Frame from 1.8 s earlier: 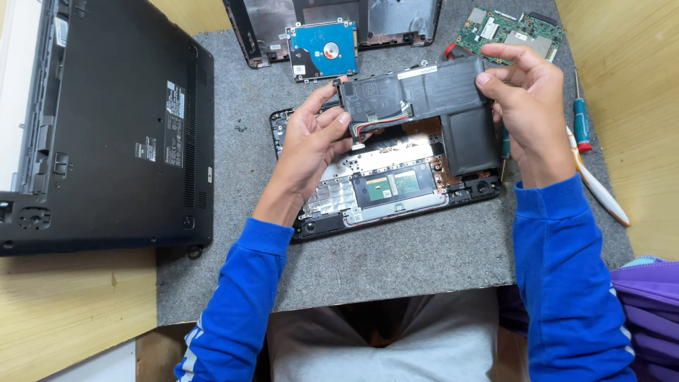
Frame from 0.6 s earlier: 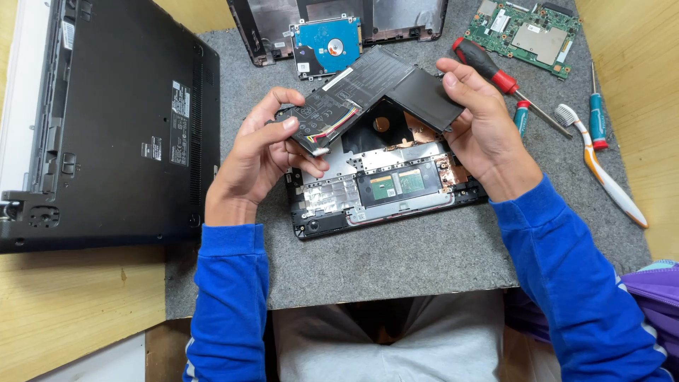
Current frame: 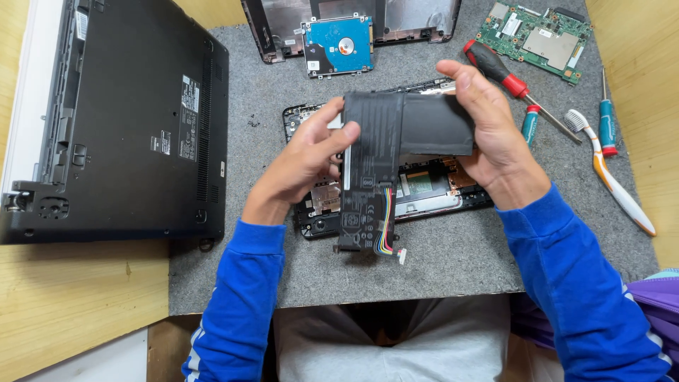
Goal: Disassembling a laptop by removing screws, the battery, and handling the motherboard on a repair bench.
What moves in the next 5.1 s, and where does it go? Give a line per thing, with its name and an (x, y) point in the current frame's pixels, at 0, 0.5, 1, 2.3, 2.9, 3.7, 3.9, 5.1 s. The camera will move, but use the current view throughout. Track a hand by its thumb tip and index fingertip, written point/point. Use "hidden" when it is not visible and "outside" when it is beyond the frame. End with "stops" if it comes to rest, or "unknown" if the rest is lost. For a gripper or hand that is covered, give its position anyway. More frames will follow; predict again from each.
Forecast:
black L-shaped laptop battery: (384, 146) (318, 143) (319, 154) (321, 142) (313, 154) stops
green laptop motherboard: (535, 40) (535, 40) (535, 40) (524, 31) (541, 28) (460, 75) (465, 81) (470, 90)
left hand: (358, 133)/(368, 106) (293, 145)/(285, 126) (301, 166)/(287, 148) (300, 151)/(296, 143) (312, 169)/(251, 139) (442, 88)/(426, 67) (451, 97)/(437, 80) (419, 83)/(419, 64)
right hand: (461, 76)/(442, 69) (436, 121)/(448, 86) (437, 121)/(443, 111) (522, 68)/outside (556, 41)/(616, 5) (497, 97)/(495, 76) (487, 95)/(492, 79) (518, 59)/(521, 49)

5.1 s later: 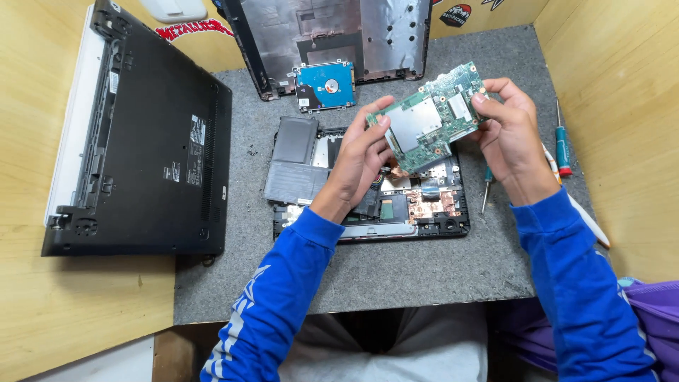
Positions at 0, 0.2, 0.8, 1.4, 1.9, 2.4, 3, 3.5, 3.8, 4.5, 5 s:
green laptop motherboard: (430, 119) (421, 104) (423, 136) (437, 161) (435, 138) (473, 108) (468, 125) (432, 168) (432, 174) (435, 190) (432, 191)
left hand: (383, 115)/(386, 97) (359, 107)/(367, 89) (360, 106)/(402, 106) (412, 139)/(414, 151) (404, 131)/(408, 137) (436, 195)/(432, 171) (428, 168)/(422, 170) (401, 168)/(425, 133) (410, 169)/(424, 134) (401, 162)/(417, 133) (395, 128)/(405, 126)
right hand: (471, 92)/(474, 82) (460, 110)/(468, 93) (456, 108)/(472, 76) (447, 105)/(457, 85) (441, 106)/(437, 108) (492, 82)/(491, 82) (483, 96)/(485, 93) (447, 151)/(433, 126) (443, 165)/(421, 135) (449, 189)/(415, 143) (445, 187)/(407, 145)

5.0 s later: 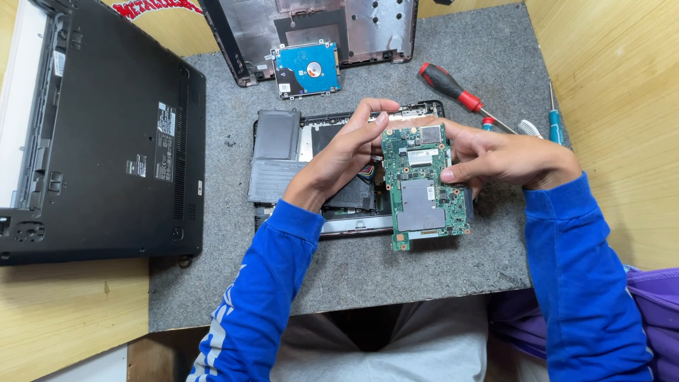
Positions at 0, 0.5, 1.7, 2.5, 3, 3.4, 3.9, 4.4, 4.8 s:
green laptop motherboard: (424, 185) (425, 172) (431, 189) (441, 188) (441, 183) (439, 181) (436, 187) (430, 180) (424, 178)
left hand: (385, 117)/(395, 115) (386, 135)/(394, 120) (397, 158)/(388, 165) (393, 165)/(393, 168) (400, 158)/(393, 164) (397, 160)/(391, 163) (395, 159)/(384, 165) (394, 155)/(392, 163) (380, 123)/(403, 97)
right hand: (439, 180)/(398, 136) (444, 171)/(422, 150) (447, 171)/(421, 127) (455, 170)/(422, 137) (455, 168)/(429, 135) (456, 167)/(429, 133) (450, 176)/(429, 142) (432, 144)/(435, 141) (432, 140)/(430, 137)

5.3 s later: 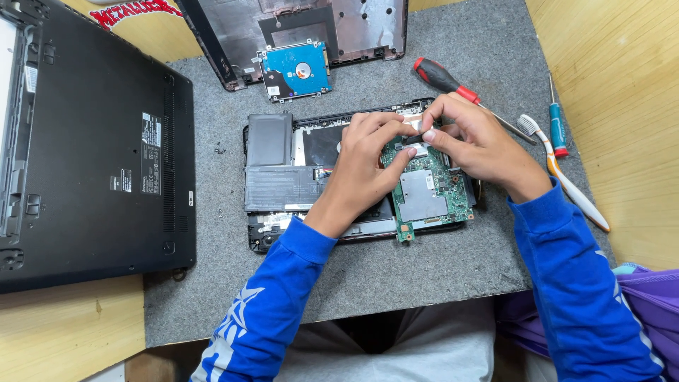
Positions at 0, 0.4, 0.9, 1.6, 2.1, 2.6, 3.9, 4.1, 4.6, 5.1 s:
green laptop motherboard: (424, 183) (425, 182) (426, 185) (424, 184) (431, 192) (433, 196) (435, 198) (435, 202) (434, 204) (421, 177)
left hand: (411, 151)/(415, 135) (412, 144)/(413, 146) (408, 155)/(411, 141) (407, 152)/(410, 135) (411, 157)/(415, 130) (412, 166)/(409, 121) (414, 170)/(411, 138) (412, 173)/(407, 142) (410, 175)/(407, 145) (405, 130)/(395, 117)
right hand: (427, 132)/(425, 130) (425, 145)/(425, 141) (420, 147)/(419, 125) (419, 148)/(417, 125) (419, 153)/(420, 128) (418, 155)/(415, 130) (420, 160)/(417, 125) (416, 159)/(411, 128) (412, 161)/(407, 131) (422, 129)/(435, 120)

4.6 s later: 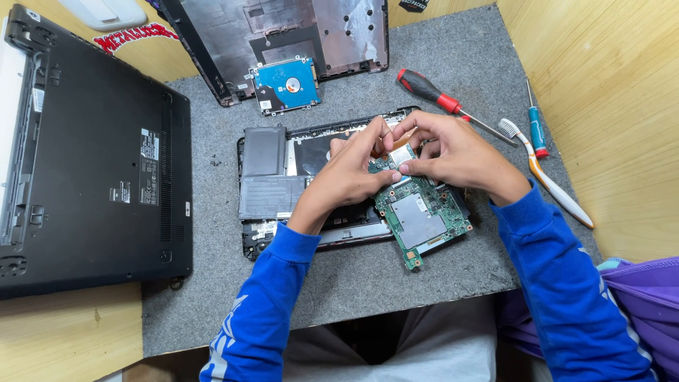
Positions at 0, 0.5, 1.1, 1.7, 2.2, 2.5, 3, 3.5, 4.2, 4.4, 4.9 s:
green laptop motherboard: (419, 206) (406, 181) (410, 187) (408, 186) (409, 189) (408, 194) (410, 197) (405, 176) (408, 188) stops
left hand: (395, 179)/(390, 151) (386, 136)/(377, 124) (396, 166)/(386, 137) (389, 150)/(391, 133) (393, 157)/(393, 134) (390, 164)/(389, 141) (391, 171)/(385, 149) (392, 144)/(385, 121) (392, 162)/(386, 138) (392, 163)/(387, 137) (395, 162)/(391, 141)
right hand: (396, 166)/(390, 138) (405, 135)/(417, 127) (402, 142)/(407, 113) (401, 145)/(401, 115) (401, 147)/(403, 120) (398, 154)/(401, 131) (397, 157)/(396, 128) (399, 138)/(409, 118) (401, 154)/(419, 130) (398, 159)/(413, 130) (403, 159)/(419, 130)

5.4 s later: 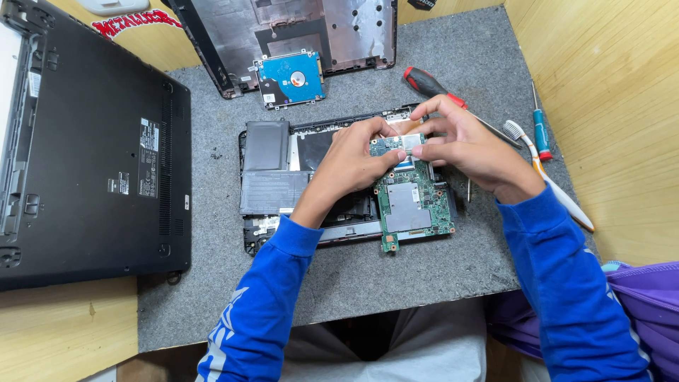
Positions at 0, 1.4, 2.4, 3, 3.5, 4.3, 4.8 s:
green laptop motherboard: (412, 192) (417, 183) (422, 184) (420, 182) (422, 186) (424, 190) (424, 184)
left hand: (397, 157)/(395, 142) (398, 149)/(394, 132) (400, 156)/(387, 151) (400, 157)/(381, 152) (399, 166)/(379, 158) (402, 173)/(385, 161) (413, 156)/(407, 153)
right hand: (413, 153)/(415, 119) (421, 165)/(424, 171) (418, 158)/(416, 163) (415, 157)/(415, 162) (415, 160)/(412, 161) (408, 163)/(414, 166) (411, 149)/(413, 149)

